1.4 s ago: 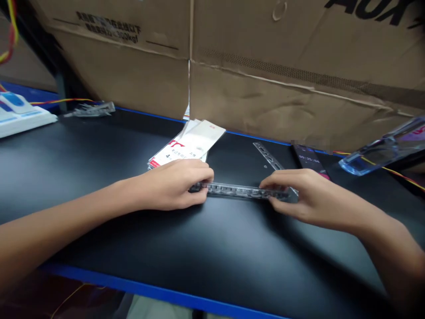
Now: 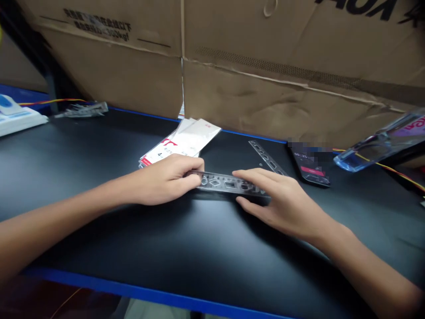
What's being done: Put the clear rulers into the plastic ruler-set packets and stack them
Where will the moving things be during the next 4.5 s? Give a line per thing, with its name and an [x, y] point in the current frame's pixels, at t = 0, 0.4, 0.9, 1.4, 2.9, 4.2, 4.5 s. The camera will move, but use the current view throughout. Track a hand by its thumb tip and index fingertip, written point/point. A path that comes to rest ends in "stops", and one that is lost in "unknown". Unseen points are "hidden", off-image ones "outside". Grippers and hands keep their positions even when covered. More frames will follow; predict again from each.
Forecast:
bunch of clear stencil rulers: [229, 184] [253, 152] [272, 167] [278, 166] [284, 163] stops
left hand: [199, 178]/[192, 186] [196, 156]/[198, 139] [188, 158]/[188, 145] [190, 160]/[191, 151] [220, 200]/[219, 203] [178, 119]/[178, 123] [185, 130]/[169, 141]
right hand: [245, 196]/[232, 175] [266, 169]/[258, 149] [273, 170]/[274, 169] [275, 166]/[278, 168] [227, 201]/[219, 194] [236, 194]/[227, 193] [276, 162]/[272, 154]

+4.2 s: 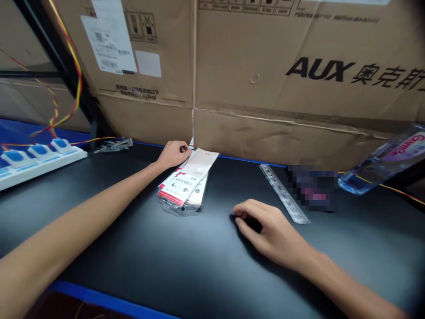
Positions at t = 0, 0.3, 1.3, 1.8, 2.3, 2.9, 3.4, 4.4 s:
clear stencil ruler: hidden [277, 185] [254, 204] [254, 234] [271, 250] [232, 218] [232, 218] hidden
plastic ruler-set packet: [189, 176] [191, 178] [216, 202] [216, 202] [215, 202] [221, 204] [225, 203] [228, 213]
left hand: [190, 150]/[189, 154] [196, 162]/[183, 171] [215, 202]/[231, 185] [223, 225]/[213, 209] [213, 206]/[214, 201] [218, 206]/[223, 201] [221, 201]/[228, 198] [225, 216]/[234, 206]
right hand: [241, 219]/[234, 217] [276, 187]/[273, 180] [256, 200]/[251, 192] [245, 213]/[244, 208] [258, 227]/[255, 222] [242, 225]/[239, 211] [243, 238]/[229, 213] [254, 210]/[246, 200]

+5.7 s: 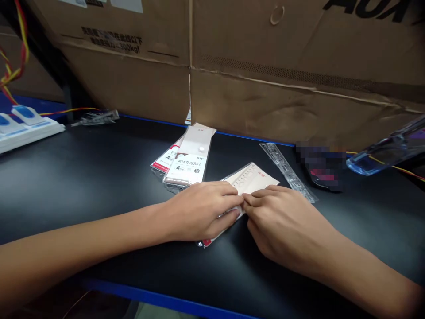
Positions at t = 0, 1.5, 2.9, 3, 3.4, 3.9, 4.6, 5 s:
clear stencil ruler: hidden [270, 182] [253, 205] [254, 206] [271, 224] [282, 230] [246, 213] [226, 225]
plastic ruler-set packet: [236, 199] [246, 165] stops
plastic ruler-set packet: [191, 154] [191, 154] [204, 189] [204, 190] [204, 182] [205, 178] [207, 177] [213, 184]
left hand: [241, 213]/[246, 210] [238, 207]/[224, 190] [223, 204]/[219, 175] [227, 209]/[219, 176] [215, 195]/[215, 175] [213, 175]/[216, 165] [213, 173]/[219, 163] [220, 182]/[226, 169]
right hand: [255, 217]/[251, 223] [277, 183]/[271, 179] [255, 189]/[250, 181] [255, 190]/[250, 182] [259, 204]/[258, 199] [267, 205]/[269, 212] [283, 252]/[241, 218] [241, 261]/[232, 264]

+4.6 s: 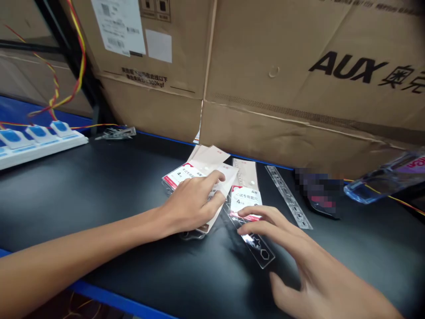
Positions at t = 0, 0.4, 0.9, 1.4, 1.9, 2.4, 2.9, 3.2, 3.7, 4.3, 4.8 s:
clear stencil ruler: [247, 232] [229, 242] [231, 249] hidden hidden hidden hidden hidden hidden hidden hidden
clear stencil ruler: hidden hidden hidden hidden [282, 191] [278, 191] [264, 191] [263, 187] [272, 199] [235, 234] [225, 244]
plastic ruler-set packet: [212, 195] [218, 202] [229, 217] [230, 215] [234, 212] stops
plastic ruler-set packet: [201, 165] [201, 165] [201, 165] [201, 165] [201, 165] [201, 165] [201, 165] [201, 165] [201, 165] [206, 169] [223, 163]
left hand: [219, 192]/[223, 183] [224, 201]/[229, 189] [235, 215]/[241, 203] [239, 213]/[239, 206] [241, 231]/[243, 210] [240, 234]/[244, 205] [240, 235]/[245, 203] [241, 235]/[247, 205] [242, 231]/[250, 194] [206, 178]/[208, 172] [218, 168]/[220, 162]
right hand: [281, 274]/[242, 236] [242, 278]/[234, 280] [237, 269]/[235, 243] [258, 237]/[248, 218] [286, 201]/[282, 194] [290, 197]/[285, 186] [279, 207]/[275, 197] [282, 207]/[276, 197] [278, 201]/[275, 193] [252, 234]/[243, 234] [247, 261]/[232, 235]

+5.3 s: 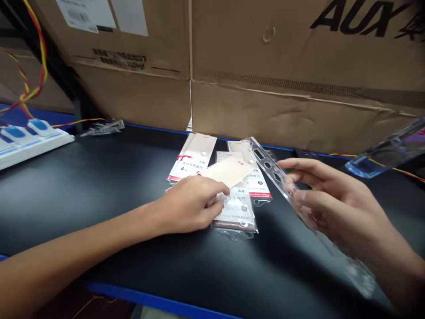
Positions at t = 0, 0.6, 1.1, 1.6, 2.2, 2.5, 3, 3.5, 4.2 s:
clear stencil ruler: [297, 202] [254, 213] [249, 221] [240, 218] [243, 189] [243, 189] hidden hidden hidden
plastic ruler-set packet: [216, 180] [215, 186] [209, 169] [206, 163] [227, 195] [231, 199] [236, 200] [240, 203] [229, 203]
left hand: [222, 202]/[229, 199] [219, 205]/[217, 177] [213, 177]/[205, 159] [209, 167]/[201, 158] [239, 196]/[223, 182] [243, 199]/[226, 185] [247, 197]/[230, 186] [251, 208]/[235, 185] [232, 188]/[230, 180]
right hand: [286, 189]/[279, 166] [267, 255]/[249, 181] [275, 289]/[244, 192] [259, 271]/[241, 197] [246, 237]/[248, 214] [242, 251]/[242, 217] [252, 239]/[235, 226] [266, 225]/[267, 195] [253, 208]/[244, 195]

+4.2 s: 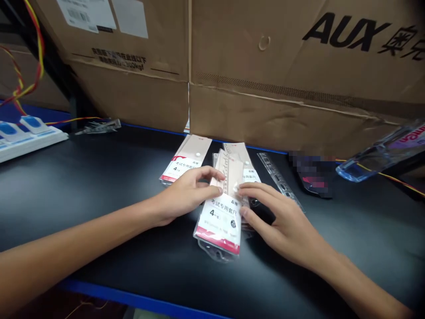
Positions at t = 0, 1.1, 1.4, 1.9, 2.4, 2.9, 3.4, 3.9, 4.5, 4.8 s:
clear stencil ruler: hidden [268, 178] [256, 193] [242, 194] [239, 191] [251, 193] [251, 194] [250, 201] [240, 206] [231, 207]
plastic ruler-set packet: [188, 159] [195, 165] [193, 169] [196, 166] [195, 170] [195, 165] [196, 165] [201, 169] [206, 182] [212, 195]
left hand: [227, 189]/[225, 182] [191, 163]/[195, 160] [207, 178]/[189, 165] [210, 184]/[191, 165] [201, 176]/[192, 160] [202, 166]/[193, 160] [201, 167]/[194, 158] [207, 172]/[200, 160] [213, 179]/[205, 168] [224, 191]/[213, 177]
right hand: [247, 209]/[239, 196] [278, 183]/[274, 174] [268, 193]/[262, 187] [256, 201]/[248, 195] [253, 200]/[246, 200] [258, 193]/[255, 186] [256, 195]/[254, 188] [249, 201]/[246, 190] [249, 239]/[236, 192] [241, 239]/[239, 215]

